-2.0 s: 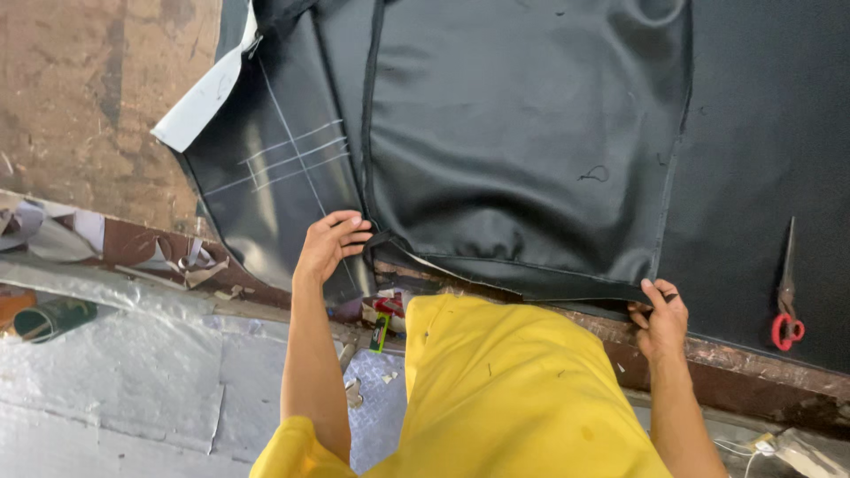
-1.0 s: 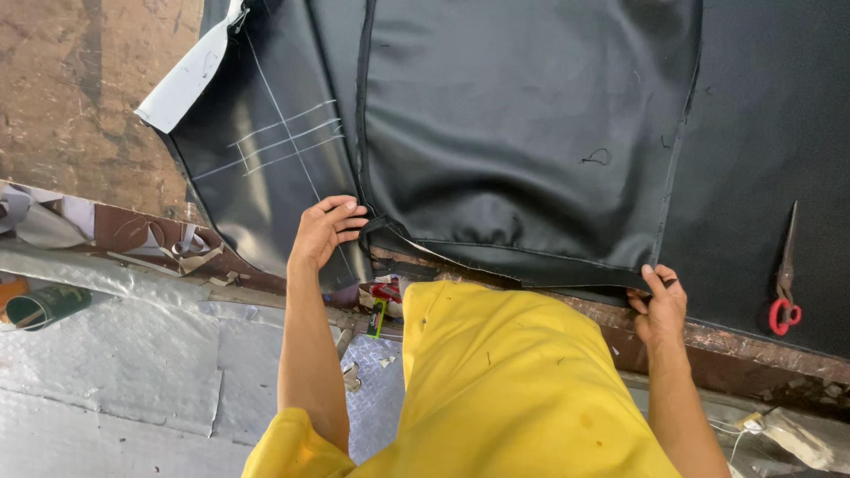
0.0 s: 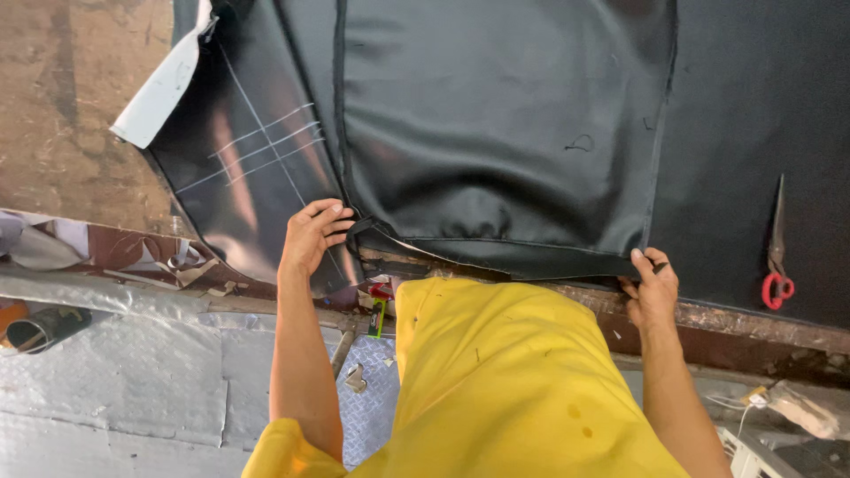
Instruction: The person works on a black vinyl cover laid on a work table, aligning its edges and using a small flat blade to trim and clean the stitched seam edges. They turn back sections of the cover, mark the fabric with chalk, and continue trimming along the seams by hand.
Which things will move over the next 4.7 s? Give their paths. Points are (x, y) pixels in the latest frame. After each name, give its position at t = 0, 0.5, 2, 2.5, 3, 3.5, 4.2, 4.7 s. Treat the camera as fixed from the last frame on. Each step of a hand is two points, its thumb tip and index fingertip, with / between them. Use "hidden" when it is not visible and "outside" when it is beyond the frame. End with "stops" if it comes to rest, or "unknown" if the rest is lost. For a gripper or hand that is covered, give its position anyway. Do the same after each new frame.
black vinyl cover: (442, 104) (444, 107) (440, 101) (440, 104) (446, 98) (445, 97) (478, 64) (511, 68)
small flat metal blade: (660, 267) (660, 266) (659, 265) (659, 267) hidden hidden hidden (678, 275)
left hand: (336, 205)/(340, 203) (418, 236)/(409, 224) (355, 235)/(347, 231) (351, 233)/(345, 234) (369, 244)/(358, 228) (454, 197)/(463, 139) (577, 206)/(587, 181) (631, 246)/(644, 240)
right hand: (635, 250)/(641, 250) (634, 249)/(643, 251) (632, 249)/(642, 250) (634, 251)/(641, 249) (641, 249)/(631, 256) (617, 263)/(627, 251) (657, 235)/(665, 223) (661, 268)/(662, 259)

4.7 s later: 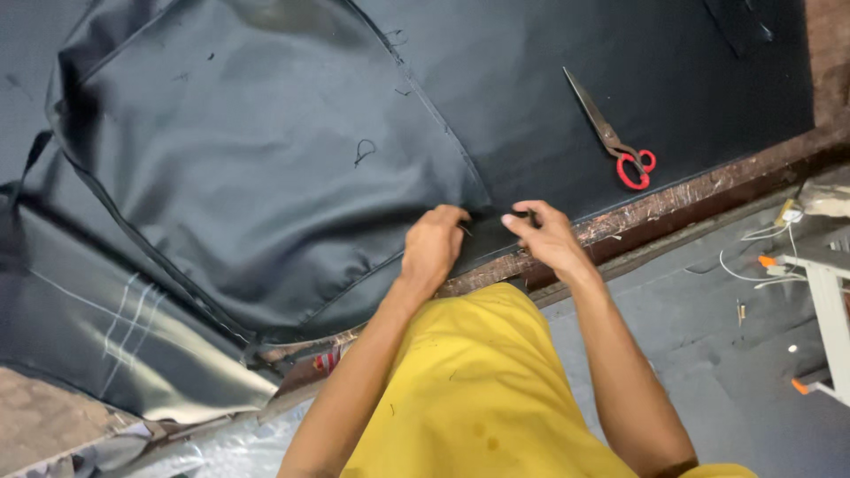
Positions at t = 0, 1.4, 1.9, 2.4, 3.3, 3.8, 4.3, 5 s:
black vinyl cover: (226, 170) (229, 190) (245, 209) (259, 215) (284, 228) (285, 230) (280, 219) (275, 206)
small flat metal blade: (530, 216) (452, 187) (433, 185) (435, 183) (444, 184) (438, 187) (433, 179) (433, 177)
left hand: (458, 227)/(465, 215) (436, 219)/(434, 205) (442, 213)/(434, 205) (436, 221)/(430, 210) (423, 227)/(419, 214) (434, 234)/(420, 213) (418, 216)/(413, 196) (435, 203)/(430, 209)
right hand: (508, 222)/(512, 208) (422, 175)/(414, 173) (402, 183)/(396, 185) (406, 179)/(399, 181) (422, 201)/(418, 207) (414, 203)/(410, 205) (407, 173)/(402, 172) (403, 168)/(397, 168)

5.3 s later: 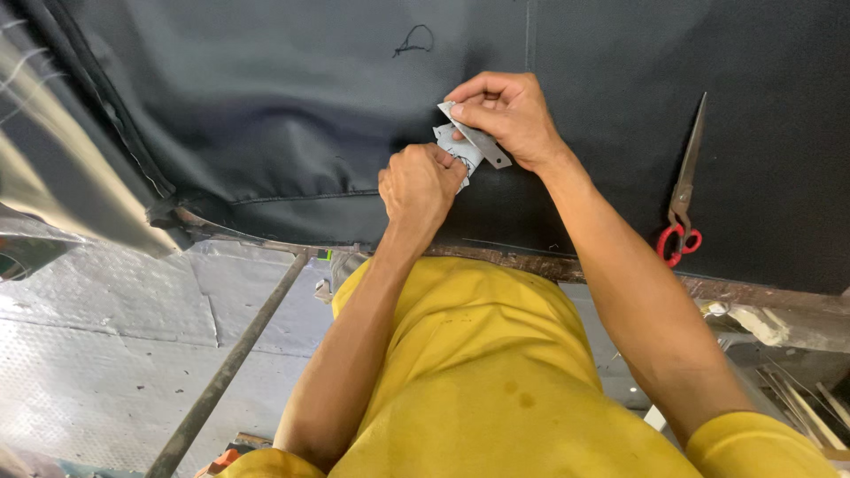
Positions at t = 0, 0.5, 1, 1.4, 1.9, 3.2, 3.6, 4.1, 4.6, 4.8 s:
black vinyl cover: (259, 56) (254, 53) (248, 53) (252, 50) (255, 46) (256, 51) (260, 53) (263, 69) (276, 75) (275, 77)
small flat metal blade: (479, 139) (480, 139) (479, 139) (488, 152) (489, 149) (506, 166) (505, 163) (503, 172) stops
right hand: (449, 104)/(441, 96) (448, 103)/(440, 95) (447, 103)/(438, 94) (447, 127)/(441, 121) (448, 123)/(442, 117) (461, 149)/(456, 150) (458, 142)/(454, 141) (454, 147)/(452, 148) (455, 150)/(459, 150) (455, 149)/(459, 151)

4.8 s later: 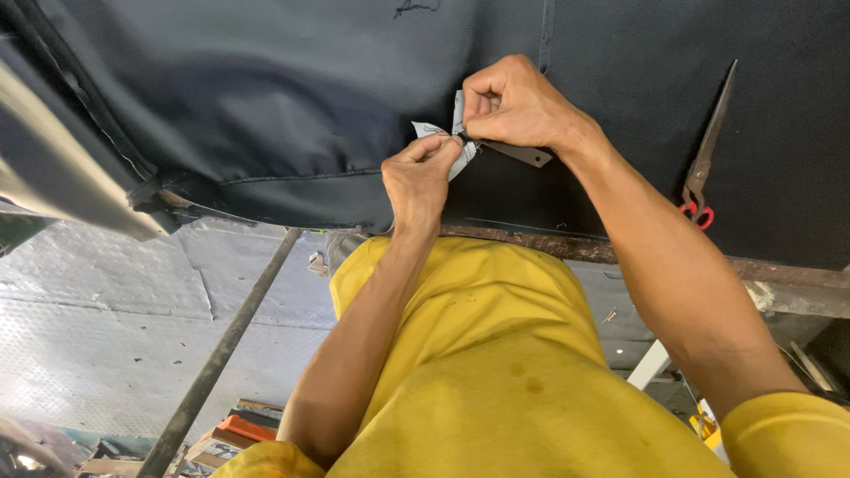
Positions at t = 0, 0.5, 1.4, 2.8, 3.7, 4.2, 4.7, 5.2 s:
small flat metal blade: (515, 151) (514, 152) (517, 149) (514, 148) (519, 135) (519, 134) (514, 141) (515, 148)
left hand: (457, 141)/(453, 135) (457, 145)/(455, 140) (455, 146)/(454, 142) (464, 137)/(461, 142) (468, 155)/(468, 137) (458, 140)/(466, 132) stops
right hand: (463, 126)/(467, 128) (462, 127)/(468, 131) (467, 123)/(468, 125) (457, 118)/(457, 117) (474, 104)/(472, 102) (474, 98)/(472, 98) (459, 109)/(459, 106) (460, 119)/(460, 118)

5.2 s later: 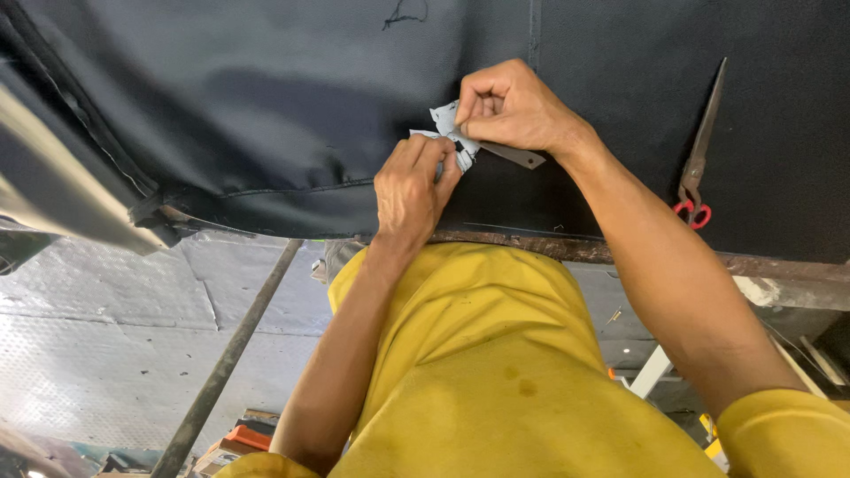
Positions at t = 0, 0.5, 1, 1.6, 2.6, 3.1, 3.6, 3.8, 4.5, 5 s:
black vinyl cover: (255, 48) (254, 50) (251, 51) (259, 51) (269, 53) (266, 56) (259, 54) (256, 56) (242, 56) (237, 53)
small flat metal blade: (507, 153) (506, 153) (508, 155) (513, 160) (508, 161) (509, 155) (506, 153) (507, 149) (491, 132) (484, 132)
left hand: (453, 151)/(449, 149) (459, 146)/(446, 155) (449, 152)/(452, 148) (448, 155)/(455, 150) (446, 157)/(451, 149) (437, 157)/(445, 151) (444, 152)/(439, 145) (430, 155)/(422, 109) (439, 186)/(428, 186) (439, 170)/(438, 154)
right hand: (451, 126)/(451, 125) (450, 124)/(449, 121) (455, 130)/(453, 129) (463, 134)/(461, 137) (460, 133)/(468, 137) (463, 131)/(460, 134) (463, 132)/(461, 133) (457, 127)/(457, 124) (453, 98)/(451, 95) (452, 96)/(450, 93)

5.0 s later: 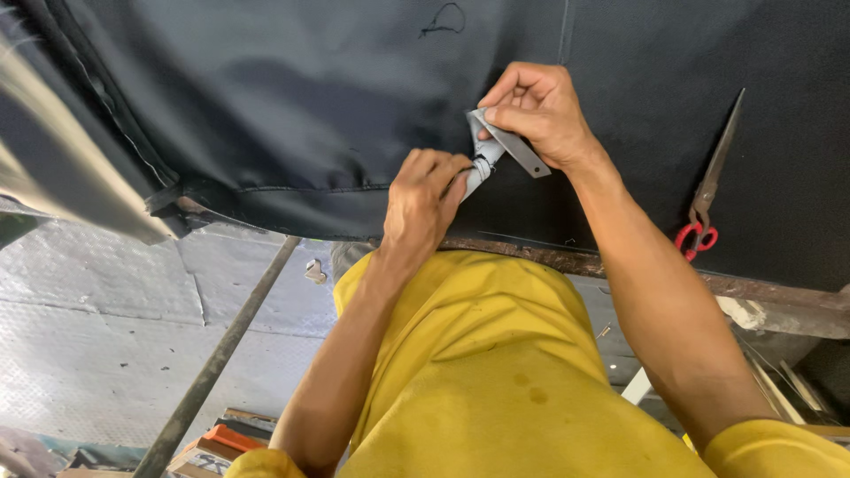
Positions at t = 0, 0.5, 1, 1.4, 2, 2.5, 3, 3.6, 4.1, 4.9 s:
black vinyl cover: (279, 50) (255, 53) (220, 44) outside outside outside outside outside outside outside
small flat metal blade: (513, 145) (481, 141) (444, 116) outside outside outside outside outside outside outside
left hand: (465, 179)/(466, 163) (435, 159)/(431, 142) (392, 139)/(390, 119) outside outside outside outside outside outside outside
right hand: (484, 108)/(482, 105) (441, 114)/(438, 109) (407, 79)/(403, 70) outside outside outside outside outside outside outside

